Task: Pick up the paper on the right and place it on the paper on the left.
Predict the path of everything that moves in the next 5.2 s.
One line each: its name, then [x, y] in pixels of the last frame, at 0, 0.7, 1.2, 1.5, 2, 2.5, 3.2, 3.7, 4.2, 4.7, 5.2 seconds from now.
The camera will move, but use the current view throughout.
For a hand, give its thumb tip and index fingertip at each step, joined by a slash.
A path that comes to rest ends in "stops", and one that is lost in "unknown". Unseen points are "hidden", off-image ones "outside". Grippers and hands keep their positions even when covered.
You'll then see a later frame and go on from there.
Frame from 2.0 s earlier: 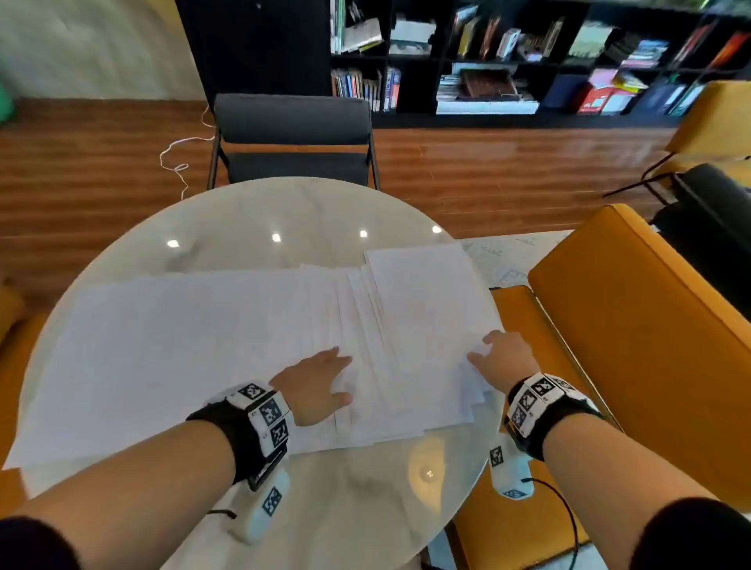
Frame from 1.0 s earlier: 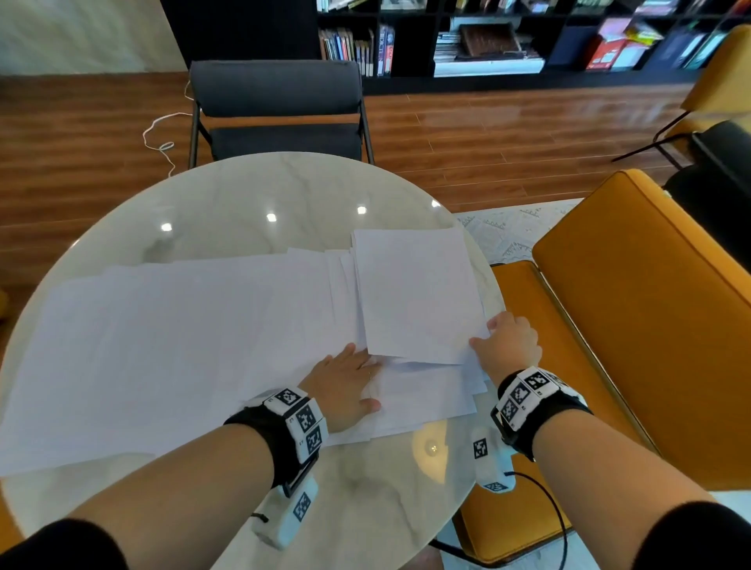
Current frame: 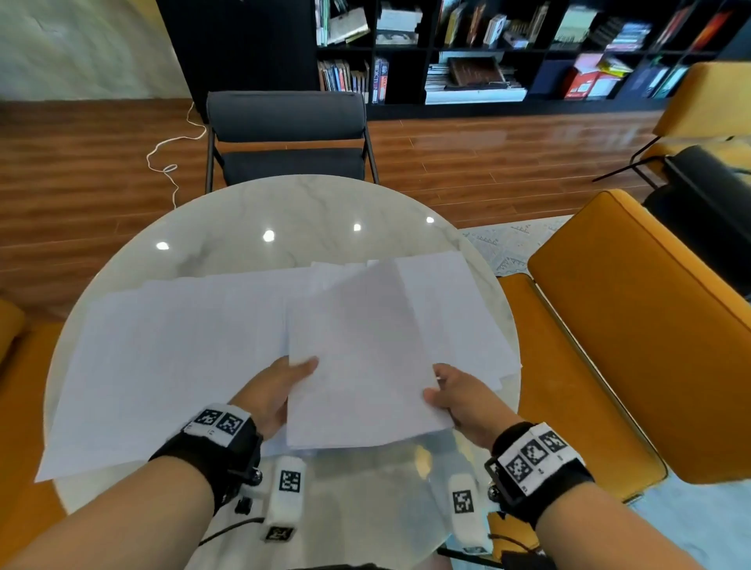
stack of white paper: [361, 362] [300, 381] [287, 396] [315, 383] [288, 391] [289, 391] [287, 396] [264, 385] [263, 386] [261, 394] [256, 399]
white paper sheet: hidden [426, 322] [349, 349] hidden hidden hidden hidden hidden hidden hidden hidden
white paper sheet: hidden hidden hidden hidden [428, 324] [422, 326] [294, 373] hidden hidden hidden hidden
bunch of white paper sheets: hidden hidden hidden hidden hidden hidden [407, 335] [410, 333] [398, 320] [382, 266] hidden
left hand: [316, 359]/[324, 363] [247, 404]/[245, 390] [246, 360]/[265, 385] [269, 403]/[264, 399] [236, 407]/[228, 406] [235, 402]/[234, 396] [241, 397]/[233, 390] [191, 413]/[192, 396] [187, 414]/[190, 396] [184, 407]/[187, 393] [197, 405]/[189, 388]
right hand: [420, 391]/[414, 383] [475, 360]/[490, 344] [421, 387]/[416, 383] [395, 393]/[400, 391] [456, 371]/[501, 345] [473, 348]/[481, 336] [373, 416]/[375, 395] [438, 388]/[485, 367] [460, 368]/[460, 357] [419, 348]/[424, 332] [365, 396]/[370, 390]

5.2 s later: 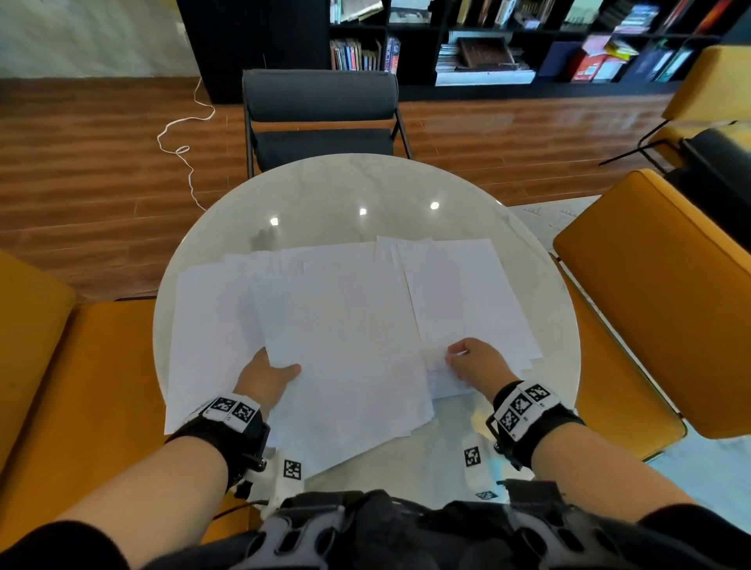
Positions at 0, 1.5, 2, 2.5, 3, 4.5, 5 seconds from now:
stack of white paper: [343, 362] [304, 368] [315, 362] [308, 385] [320, 382] [313, 368] [304, 369]
bunch of white paper sheets: [464, 306] [436, 310] [462, 240] [398, 278] [323, 202] hidden hidden
bunch of white paper sheets: hidden hidden hidden hidden hidden [433, 283] [428, 306]
left hand: [301, 365]/[284, 352] [251, 372]/[236, 360] [253, 371]/[244, 352] [261, 373]/[253, 363] [268, 375]/[260, 364] [264, 379]/[246, 364] [247, 375]/[227, 358]
right hand: [449, 357]/[450, 352] [482, 349]/[493, 342] [526, 291]/[524, 274] [464, 325]/[457, 311] [384, 226]/[373, 196] [466, 298]/[480, 293] [481, 325]/[500, 315]

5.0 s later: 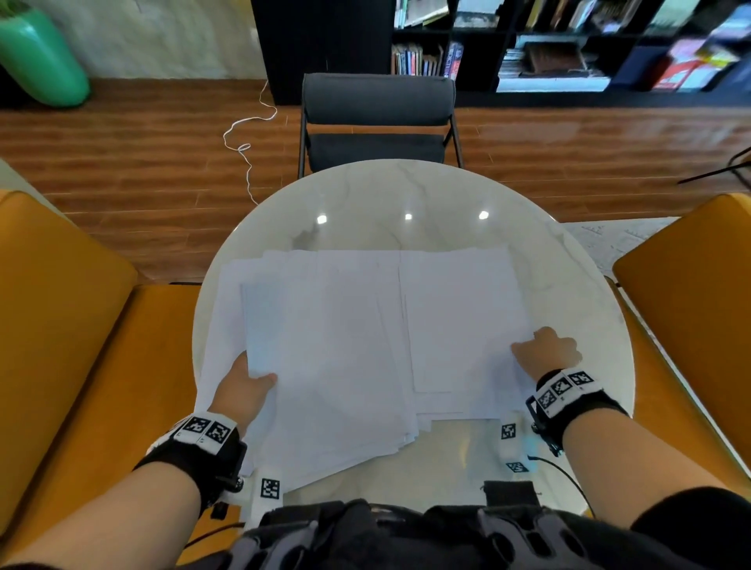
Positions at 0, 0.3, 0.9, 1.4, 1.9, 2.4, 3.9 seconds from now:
stack of white paper: [329, 374] [321, 374] [320, 369] [327, 371] [327, 370] [322, 372] [347, 367]
bunch of white paper sheets: [464, 323] [456, 324] [482, 293] [389, 344] hidden hidden hidden
white paper sheet: hidden hidden hidden [467, 317] [448, 335] [423, 337] [420, 261]
left hand: [273, 373]/[257, 353] [266, 378]/[251, 359] [263, 378]/[254, 361] [271, 356]/[258, 361] [272, 370]/[258, 356] [269, 376]/[255, 363] [292, 335]/[287, 334]
right hand: [520, 350]/[542, 342] [473, 355]/[511, 357] [520, 310]/[527, 302] [419, 379]/[437, 359] [439, 345]/[489, 334] [420, 345]/[452, 343] [462, 285]/[463, 288]

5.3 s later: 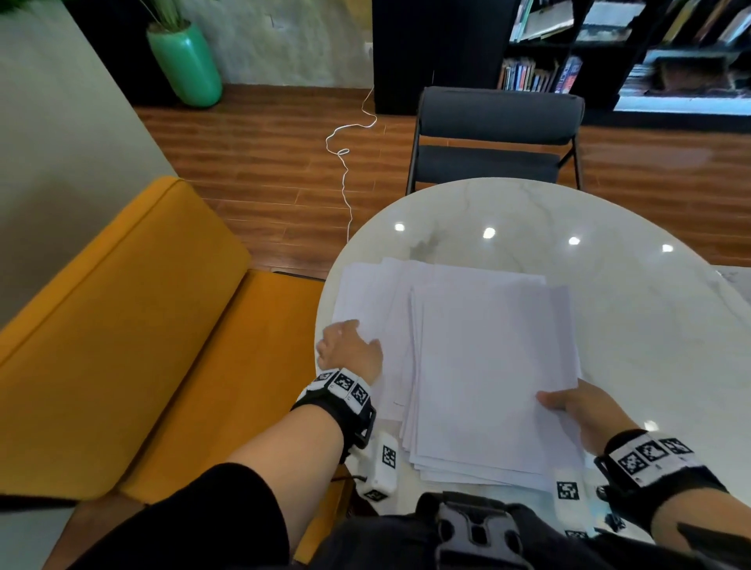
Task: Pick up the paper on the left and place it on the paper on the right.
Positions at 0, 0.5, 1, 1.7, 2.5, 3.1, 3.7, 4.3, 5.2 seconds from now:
stack of white paper: [490, 382] [493, 383] [497, 375] [494, 394] [567, 408] [566, 410] [564, 413] [582, 417] [636, 432]
bunch of white paper sheets: [373, 329] [382, 327] [359, 231] hidden hidden hidden hidden hidden hidden
bunch of white paper sheets: hidden hidden [421, 323] [421, 323] [468, 347] [490, 335] [469, 243] hidden hidden
white paper sheet: hidden hidden hidden hidden hidden hidden hidden [492, 343] [550, 358]
left hand: [372, 338]/[355, 322] [366, 333]/[360, 330] [316, 258]/[313, 251] [438, 376]/[424, 366] [444, 352]/[410, 344] [435, 330]/[438, 337] [386, 281]/[388, 272] [522, 403]/[510, 390] [548, 381]/[526, 378]
right hand: [535, 398]/[538, 390] [542, 399]/[540, 388] [541, 400]/[546, 389] [554, 371]/[549, 378] [608, 426]/[612, 418] [620, 428]/[620, 417] [617, 426]/[619, 414] [617, 436]/[612, 421] [687, 455]/[685, 441]

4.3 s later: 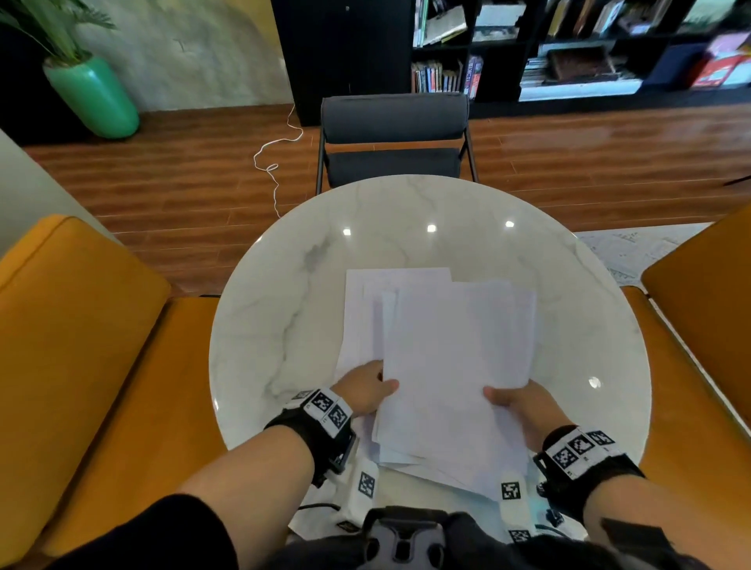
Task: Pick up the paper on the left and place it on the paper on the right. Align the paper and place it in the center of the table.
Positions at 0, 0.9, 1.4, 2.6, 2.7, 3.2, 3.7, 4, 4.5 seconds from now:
stack of white paper: [454, 382] [508, 387] [506, 387] [499, 391] [500, 391] [497, 386] [496, 407] [496, 383] [457, 342]
white paper sheet: [370, 329] [420, 334] [362, 232] hidden hidden hidden hidden hidden hidden
bunch of white paper sheets: [358, 323] [358, 323] [358, 323] [403, 336] [402, 337] [354, 252] [458, 345] hidden hidden
left hand: [396, 380]/[393, 370] [422, 355]/[410, 356] [340, 265]/[329, 261] [401, 352]/[384, 348] [395, 350]/[386, 344] [310, 284]/[306, 269] [401, 339]/[397, 330] [442, 384]/[422, 364] [420, 322]/[407, 310]
right hand: [484, 393]/[485, 381] [545, 398]/[548, 388] [548, 398]/[553, 386] [536, 409]/[538, 395] [535, 408]/[538, 395] [534, 406]/[540, 397] [541, 397]/[541, 393] [524, 389]/[524, 384] [502, 357]/[493, 332]

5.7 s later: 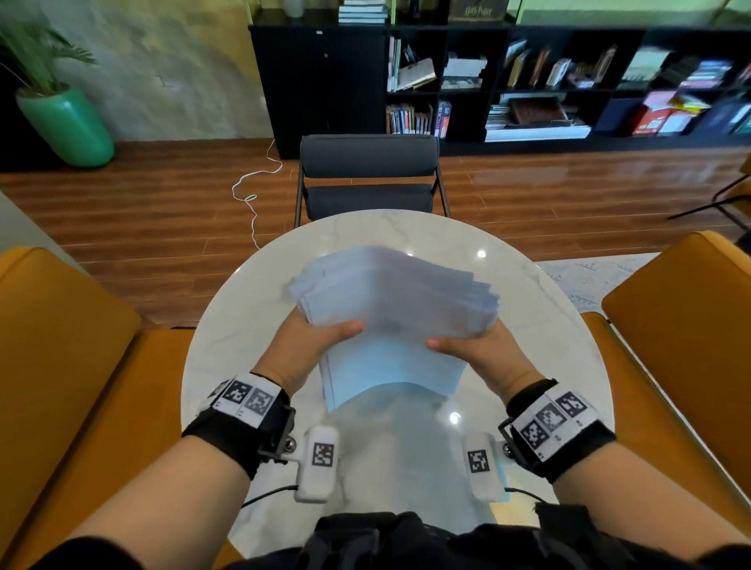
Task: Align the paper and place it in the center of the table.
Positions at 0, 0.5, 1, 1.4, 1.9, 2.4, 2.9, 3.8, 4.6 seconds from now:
stack of white paper: [393, 323] [393, 328] [396, 332] [397, 338] [397, 343] [391, 326] [415, 318] [405, 357] [398, 353]
left hand: [360, 325]/[353, 294] [340, 306]/[328, 275] [341, 298]/[333, 279] [346, 318]/[349, 291] [353, 312]/[355, 287] [351, 300]/[344, 279] [335, 309]/[323, 302] [329, 355]/[321, 327] [319, 354]/[315, 326]
right hand: [428, 346]/[436, 304] [450, 321]/[460, 286] [457, 325]/[458, 289] [458, 331]/[448, 294] [451, 328]/[438, 292] [460, 292]/[462, 264] [474, 282]/[475, 276] [481, 375]/[497, 342] [479, 354]/[493, 325]

